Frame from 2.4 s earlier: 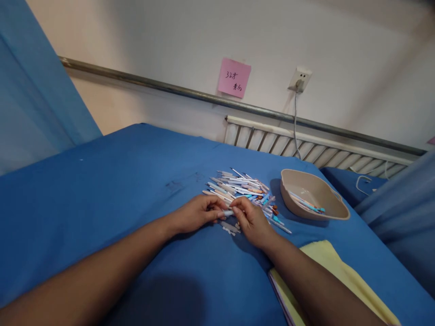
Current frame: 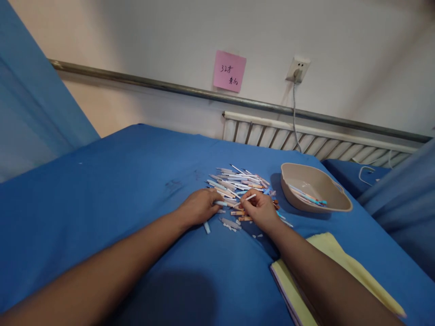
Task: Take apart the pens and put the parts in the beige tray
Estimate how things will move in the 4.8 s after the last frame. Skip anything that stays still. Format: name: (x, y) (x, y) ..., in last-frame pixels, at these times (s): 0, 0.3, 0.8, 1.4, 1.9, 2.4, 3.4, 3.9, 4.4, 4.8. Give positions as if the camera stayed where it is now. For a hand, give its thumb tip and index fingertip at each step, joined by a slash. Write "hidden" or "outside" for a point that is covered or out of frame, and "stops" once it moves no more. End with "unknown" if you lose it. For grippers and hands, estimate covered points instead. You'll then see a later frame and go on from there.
white pen refill: (247, 199) (246, 199) (247, 198) (253, 194) (251, 194) (243, 197) (245, 195) (250, 191) (234, 205) (232, 211)
translucent grey pen barrel: (222, 204) (222, 204) (223, 202) (220, 197) (218, 196) (215, 196) (210, 194) (216, 196) (221, 205) (225, 212)
left hand: (220, 208)/(225, 207) (221, 207)/(224, 208) (224, 207)/(226, 208) (225, 202)/(225, 202) (228, 201)/(225, 202) (226, 199)/(223, 199) (215, 181)/(226, 195) (227, 196)/(227, 202) (229, 210)/(234, 208) (234, 215)/(232, 223)
right hand: (241, 201)/(242, 203) (239, 201)/(241, 202) (240, 199)/(242, 201) (245, 192)/(247, 196) (243, 193)/(245, 196) (240, 198)/(239, 200) (245, 194)/(245, 198) (251, 189)/(251, 193) (237, 201)/(230, 202) (237, 206)/(224, 200)

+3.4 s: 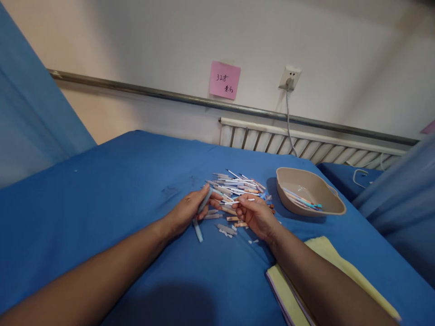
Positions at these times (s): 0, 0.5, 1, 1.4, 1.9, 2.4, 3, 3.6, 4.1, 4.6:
white pen refill: (241, 201) (246, 196) (229, 211) (228, 217) (221, 194) (219, 189) (221, 190) (231, 207) (235, 214) hidden
translucent grey pen barrel: (205, 200) (212, 202) (217, 212) (221, 219) (213, 212) (212, 213) (212, 214) (215, 210) (219, 215) (218, 216)
orange pen tube: (233, 218) (233, 218) (233, 218) (233, 218) (233, 218) (233, 218) (243, 223) (248, 205) (246, 214) (236, 215)
left hand: (211, 187)/(222, 200) (223, 202)/(223, 208) (225, 216)/(230, 214) (230, 222)/(228, 229) (221, 202)/(226, 205) (220, 199)/(223, 202) (224, 201)/(223, 204) (226, 213)/(227, 216) (228, 219)/(232, 219) (227, 219)/(232, 219)
right hand: (240, 199)/(240, 203) (247, 195)/(246, 198) (233, 207)/(226, 208) (232, 212)/(220, 206) (252, 189)/(246, 192) (267, 207)/(265, 209) (248, 227)/(242, 225) (253, 209)/(247, 210) (250, 215)/(243, 215) (240, 218)/(233, 217)

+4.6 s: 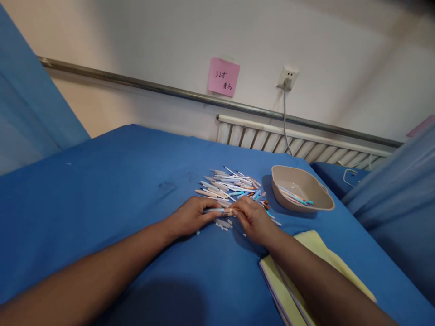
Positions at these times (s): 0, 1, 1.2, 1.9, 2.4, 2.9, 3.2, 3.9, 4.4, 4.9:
translucent grey pen barrel: (214, 210) (217, 207) (212, 207) (220, 210) (215, 211) (216, 212) (217, 208) (204, 191) (207, 190) (210, 190)
orange pen tube: (231, 210) (234, 207) (234, 207) (235, 209) (235, 211) (232, 211) (231, 206) (211, 178) (214, 180) (215, 182)
left hand: (223, 214)/(227, 214) (218, 198)/(217, 213) (221, 209)/(215, 211) (222, 205)/(218, 214) (223, 213)/(220, 216) (222, 216)/(224, 218) (222, 213)/(224, 212) (211, 191)/(213, 189) (215, 191)/(213, 196) (216, 190)/(215, 196)
right hand: (235, 212)/(228, 211) (234, 211)/(228, 207) (234, 211)/(228, 208) (234, 212)/(229, 210) (234, 215)/(228, 213) (233, 220)/(233, 204) (242, 211)/(238, 204) (255, 194)/(252, 193) (265, 197)/(264, 200) (268, 204)/(269, 205)

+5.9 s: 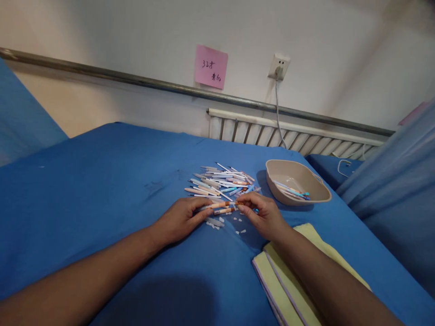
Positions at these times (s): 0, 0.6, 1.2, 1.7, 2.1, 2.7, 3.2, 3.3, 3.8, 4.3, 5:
translucent grey pen barrel: (205, 208) (206, 209) (206, 212) (208, 213) (209, 217) (210, 215) (212, 218) (212, 218) (218, 191) (297, 167) hidden
orange pen tube: (219, 205) (219, 207) (219, 211) (220, 212) (222, 213) (222, 211) (223, 215) (224, 216) (227, 185) (311, 164) (293, 181)
brown pen topper: (239, 203) (236, 206) (233, 211) (234, 210) (236, 210) (235, 208) (237, 211) (237, 213) (240, 175) (328, 161) (304, 185)
left hand: (213, 212)/(223, 205) (213, 213)/(222, 206) (214, 216)/(222, 211) (216, 216)/(223, 215) (218, 218)/(225, 216) (218, 214)/(218, 219) (219, 219)/(219, 225) (220, 218)/(219, 226) (225, 190)/(227, 192) (302, 169)/(297, 170) (287, 180)/(284, 180)
right hand: (240, 208)/(237, 204) (242, 210)/(235, 207) (239, 215)/(232, 212) (237, 210)/(240, 217) (247, 202)/(239, 215) (239, 208)/(240, 210) (238, 212)/(244, 222) (241, 212)/(244, 222) (237, 205)/(236, 218) (228, 215)/(225, 216) (231, 212)/(223, 208)

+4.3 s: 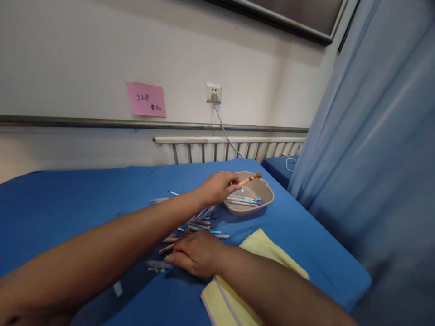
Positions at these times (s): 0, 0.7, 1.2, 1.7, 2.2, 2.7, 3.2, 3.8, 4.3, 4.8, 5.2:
light blue pen barrel: (118, 288) (118, 288) (118, 288) (118, 288) (118, 288) (118, 288) (117, 297) (127, 264) (130, 269) (131, 274) (138, 289)
orange pen tube: (246, 181) (247, 195) (248, 207) stops
brown pen topper: (258, 176) (257, 197) (259, 208) stops
white pen refill: hidden hidden hidden (183, 232) (183, 232) (185, 233) (185, 229) (174, 241) (175, 240) (167, 252) (163, 273)
left hand: (240, 187)/(239, 188) (243, 196)/(241, 196) (239, 194)/(240, 194) (115, 241)/(120, 237) (108, 259)/(117, 256) (105, 284)/(119, 276) (106, 289)/(118, 278) (113, 274)/(119, 274) (118, 277)/(122, 277) (121, 283)/(125, 282) (128, 301)/(139, 296)
right hand: (164, 264)/(170, 263) (170, 258)/(167, 254) (171, 255)/(174, 256) (190, 232)/(193, 245) (180, 238)/(180, 238) (185, 239)/(182, 237) (177, 230)/(182, 231) (165, 240)/(171, 243) (168, 238)/(172, 241) (164, 250)/(162, 254) (142, 284)/(128, 287)

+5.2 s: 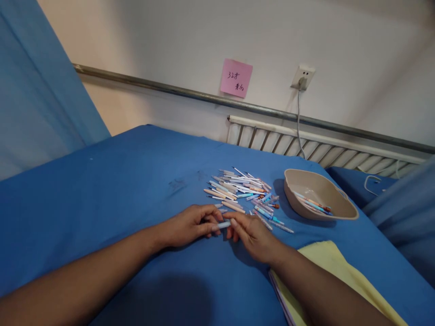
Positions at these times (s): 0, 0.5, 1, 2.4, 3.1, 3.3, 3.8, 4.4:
light blue pen barrel: (222, 225) (209, 195) hidden hidden hidden hidden hidden hidden
white pen refill: (232, 223) (245, 200) (245, 201) (237, 203) (234, 200) (241, 197) (244, 198) (238, 212)
translucent grey pen barrel: hidden hidden (215, 198) (215, 196) (214, 188) (214, 192) (215, 194) (231, 215)
left hand: (223, 229)/(225, 230) (207, 202)/(211, 197) (218, 200)/(220, 200) (226, 202)/(219, 205) (224, 189)/(224, 194) (216, 183)/(220, 198) (222, 193)/(219, 203) (238, 216)/(237, 220)
right hand: (231, 223)/(218, 219) (250, 196)/(247, 200) (248, 197)/(245, 200) (245, 199)/(241, 202) (249, 198)/(244, 200) (253, 196)/(248, 198) (252, 196)/(248, 198) (239, 216)/(230, 200)

